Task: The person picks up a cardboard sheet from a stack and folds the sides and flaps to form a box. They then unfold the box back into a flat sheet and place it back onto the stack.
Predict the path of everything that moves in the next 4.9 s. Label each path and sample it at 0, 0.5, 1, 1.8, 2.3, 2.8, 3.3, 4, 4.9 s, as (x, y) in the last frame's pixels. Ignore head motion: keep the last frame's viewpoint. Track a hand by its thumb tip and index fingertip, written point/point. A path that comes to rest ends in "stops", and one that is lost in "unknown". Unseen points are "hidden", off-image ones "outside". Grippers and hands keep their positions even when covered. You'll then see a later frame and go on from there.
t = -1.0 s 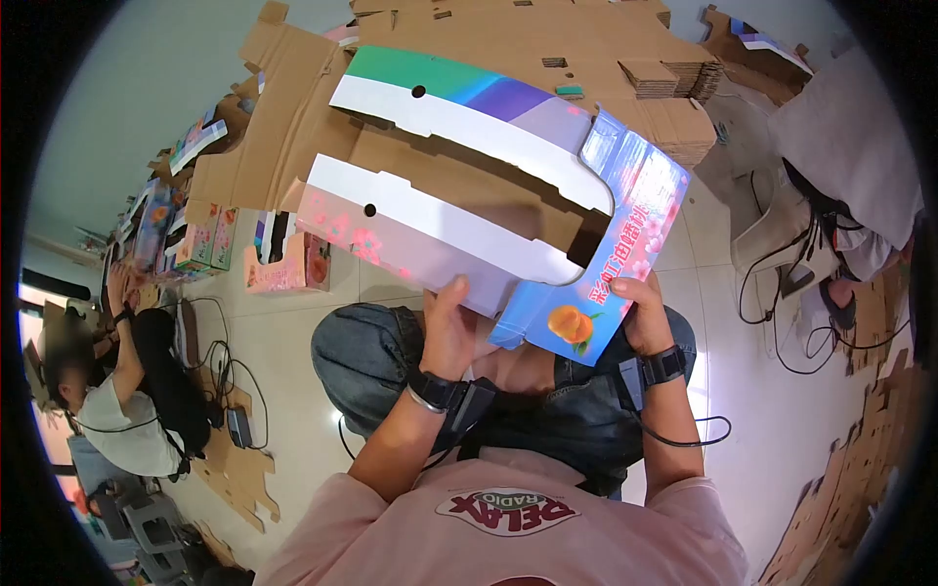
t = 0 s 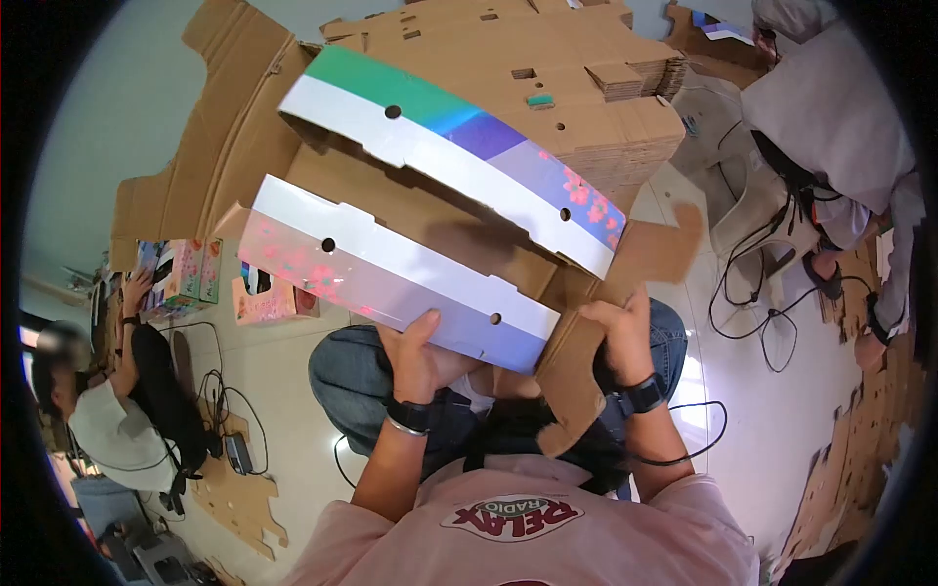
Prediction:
colorful printed cardboard fruit box: (432, 223) (427, 226) (413, 224) (415, 207) (422, 205) (419, 197) (425, 194) (454, 202) (545, 103)
left hand: (431, 314)/(404, 283) (399, 313)/(386, 284) (403, 315)/(387, 284) (399, 317)/(385, 285) (395, 315)/(385, 285) (395, 315)/(386, 284) (395, 323)/(387, 288) (392, 317)/(381, 279) (572, 160)/(554, 154)
right hand: (584, 306)/(600, 261) (629, 351)/(636, 308) (554, 379)/(564, 284) (647, 269)/(654, 222) (650, 253)/(637, 213) (634, 264)/(612, 270) (662, 258)/(643, 275) (632, 332)/(629, 322) (618, 399)/(622, 391)

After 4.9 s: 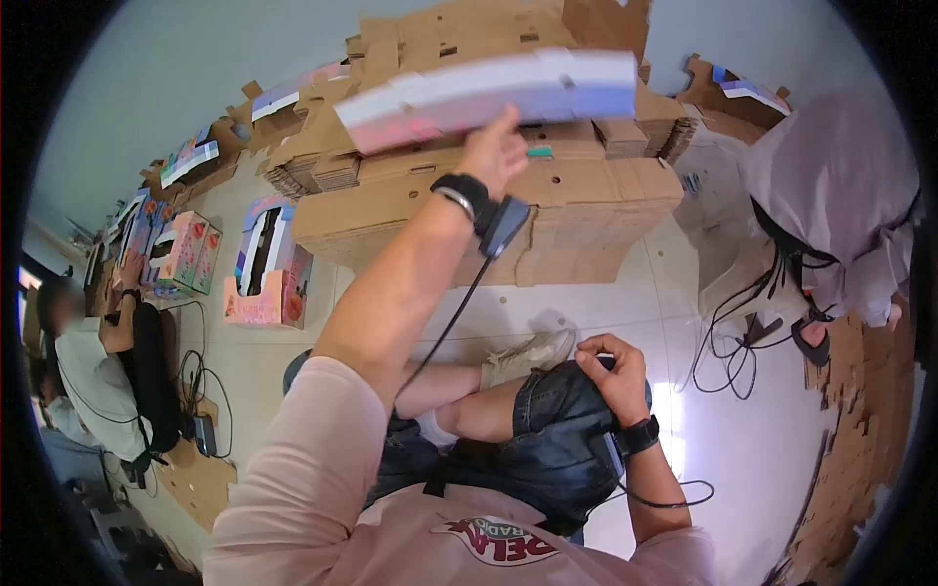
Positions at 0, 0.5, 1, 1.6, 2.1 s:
colorful printed cardboard fruit box: (491, 70) (461, 88) (430, 99) (445, 94) (458, 99)
left hand: (511, 109)/(507, 121) (424, 175)/(443, 145) (371, 195)/(375, 173) (394, 227)/(372, 173) (396, 231)/(370, 175)
right hand: (579, 356)/(584, 349) (574, 349)/(580, 344) (565, 351)/(572, 344) (559, 204)/(564, 177) (597, 173)/(618, 151)

